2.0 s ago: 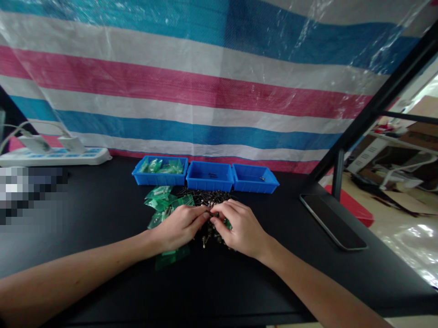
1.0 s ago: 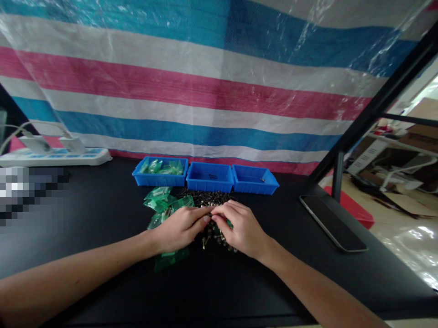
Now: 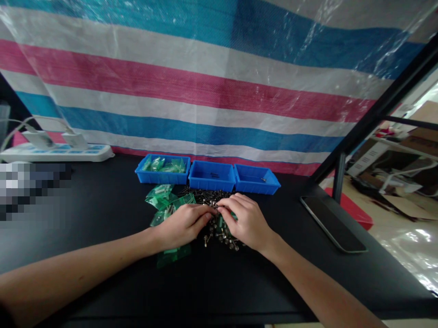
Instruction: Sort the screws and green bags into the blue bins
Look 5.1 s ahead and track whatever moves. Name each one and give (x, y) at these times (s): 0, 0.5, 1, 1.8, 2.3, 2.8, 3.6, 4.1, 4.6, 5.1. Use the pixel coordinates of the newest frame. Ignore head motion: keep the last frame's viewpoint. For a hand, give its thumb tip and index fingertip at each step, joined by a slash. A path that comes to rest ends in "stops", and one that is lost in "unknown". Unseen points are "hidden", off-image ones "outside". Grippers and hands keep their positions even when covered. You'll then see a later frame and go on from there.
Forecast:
left hand: (211, 214)/(216, 219) (206, 221)/(216, 224) (208, 224)/(217, 217) (206, 219)/(209, 221) (200, 231)/(211, 230) (199, 239)/(213, 239) (203, 222)/(213, 226) (206, 226)/(210, 230) (210, 208)/(211, 200) (209, 213)/(215, 207)
right hand: (220, 206)/(216, 207) (230, 191)/(227, 187) (224, 208)/(221, 203) (218, 214)/(215, 209) (217, 217)/(215, 212) (218, 217)/(215, 212) (216, 219)/(213, 215) (216, 220)/(213, 215) (204, 223)/(211, 221) (215, 211)/(213, 219)

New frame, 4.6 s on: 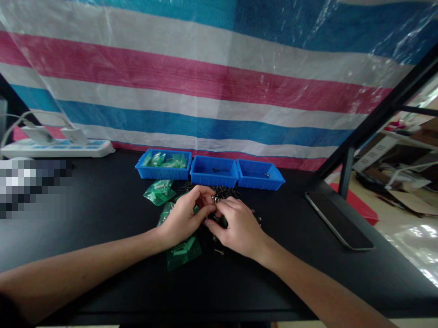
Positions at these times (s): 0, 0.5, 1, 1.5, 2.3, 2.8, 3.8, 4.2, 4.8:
left hand: (213, 204)/(214, 196) (211, 209)/(218, 203) (212, 208)/(213, 206) (212, 210)/(212, 208) (212, 211)/(210, 211) (212, 212)/(211, 211) (214, 208)/(212, 214) stops
right hand: (207, 220)/(214, 217) (218, 207)/(216, 215) (218, 208)/(213, 212) (219, 208)/(211, 201) (221, 208)/(217, 211) (220, 209)/(217, 212) (220, 211)/(212, 200) (223, 212)/(216, 211) (222, 212)/(216, 213)

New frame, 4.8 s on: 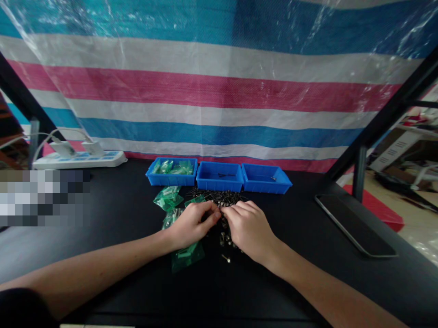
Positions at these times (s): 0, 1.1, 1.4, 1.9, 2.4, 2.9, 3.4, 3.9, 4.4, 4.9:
left hand: (219, 213)/(217, 221) (220, 214)/(217, 220) (220, 215)/(218, 220) (220, 215)/(220, 221) (220, 213)/(218, 219) (220, 214)/(220, 218) (217, 215)/(218, 221) (219, 214)/(220, 217) (220, 214)/(218, 220) (218, 215)/(220, 213)

